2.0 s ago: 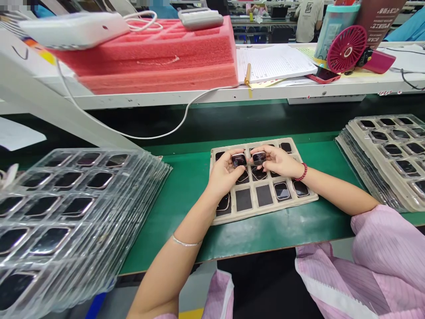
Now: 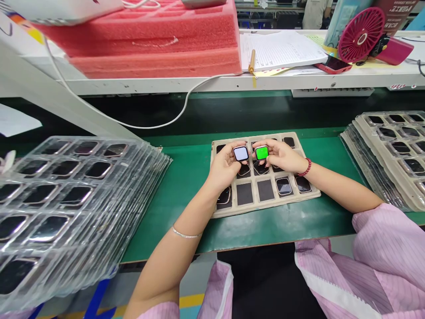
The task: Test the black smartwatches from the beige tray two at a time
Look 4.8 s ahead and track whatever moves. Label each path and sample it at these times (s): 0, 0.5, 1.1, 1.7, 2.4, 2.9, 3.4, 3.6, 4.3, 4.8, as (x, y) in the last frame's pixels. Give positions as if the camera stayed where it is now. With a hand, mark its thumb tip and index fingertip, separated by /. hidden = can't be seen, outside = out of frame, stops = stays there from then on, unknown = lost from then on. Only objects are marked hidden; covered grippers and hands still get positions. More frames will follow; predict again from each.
left hand: (243, 165)/(246, 144) (248, 163)/(247, 144) (249, 161)/(246, 145) (247, 152)/(247, 152) (248, 159)/(245, 148) (250, 156)/(248, 153) (242, 148)/(246, 151) (243, 150)/(247, 148) (250, 159)/(248, 149) (246, 151)/(247, 154)
right hand: (268, 161)/(253, 149) (264, 160)/(254, 149) (265, 161)/(252, 150) (261, 154)/(256, 154) (264, 161)/(254, 151) (262, 158)/(257, 155) (263, 161)/(261, 157) (263, 160)/(259, 156) (263, 162)/(253, 152) (262, 159)/(258, 158)

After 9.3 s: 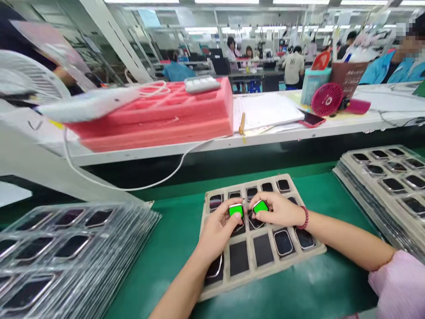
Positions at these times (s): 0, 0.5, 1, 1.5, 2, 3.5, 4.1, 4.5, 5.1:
black smartwatch: (236, 211) (236, 211) (236, 210) (241, 208) (238, 211) (231, 199) (233, 205) (240, 210) (240, 212)
black smartwatch: (260, 207) (258, 206) (261, 208) (260, 206) (258, 207) (258, 190) (260, 194) (262, 202) (262, 202)
left hand: (244, 212)/(244, 202) (244, 214)/(243, 202) (244, 217)/(244, 200) (243, 217)/(245, 195) (243, 215)/(244, 200) (225, 200)/(239, 196) (240, 214)/(239, 198) (247, 217)/(243, 199) (245, 219)/(244, 201)
right hand: (257, 216)/(250, 210) (257, 212)/(248, 205) (259, 219)/(252, 207) (263, 215)/(250, 206) (263, 212)/(248, 204) (261, 189)/(251, 193) (262, 194)/(256, 191) (261, 213)/(252, 198) (261, 211)/(251, 200)

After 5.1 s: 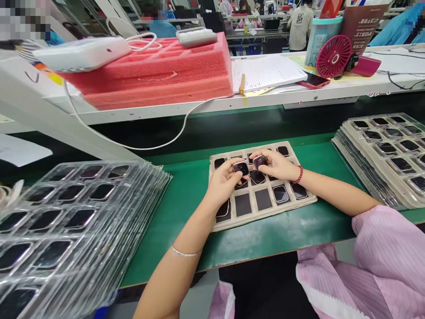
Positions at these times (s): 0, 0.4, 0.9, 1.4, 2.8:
right hand: (260, 169)/(250, 159) (259, 170)/(251, 161) (260, 170)/(250, 162) (260, 171)/(250, 163) (259, 173)/(251, 168)

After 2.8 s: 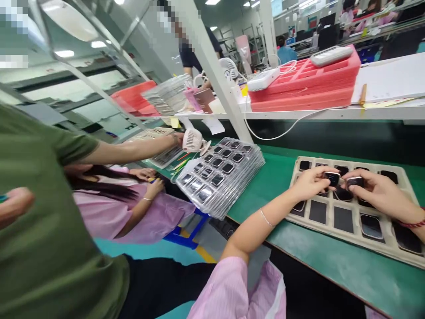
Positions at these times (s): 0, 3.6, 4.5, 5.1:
black smartwatch: (331, 179) hidden (324, 171) (331, 172)
black smartwatch: (355, 183) outside (348, 174) (347, 175)
right hand: (350, 187)/(341, 179) outside (347, 182)/(337, 166) (350, 178)/(338, 168)

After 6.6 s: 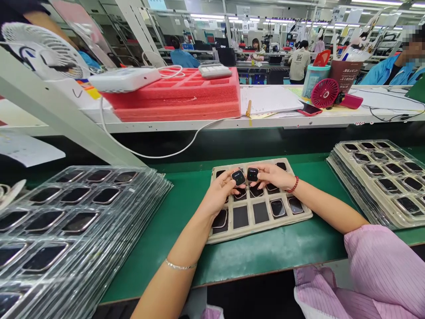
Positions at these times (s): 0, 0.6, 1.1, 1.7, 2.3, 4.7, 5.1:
black smartwatch: (238, 177) (236, 179) (241, 215) stops
black smartwatch: (252, 175) (254, 178) (261, 212) stops
black smartwatch: (278, 208) (278, 208) (278, 208) (280, 209) (249, 173) hidden (249, 173)
black smartwatch: (296, 206) (296, 206) (296, 206) (291, 185) (263, 171) hidden (264, 170)
left hand: (241, 180)/(239, 170) (242, 183)/(240, 172) (239, 209)/(242, 203) (278, 205)/(282, 201) (250, 172)/(249, 161) unknown
right hand: (254, 180)/(246, 171) (256, 181)/(249, 175) (276, 196)/(277, 200) (289, 187)/(293, 181) (266, 173)/(258, 166) unknown

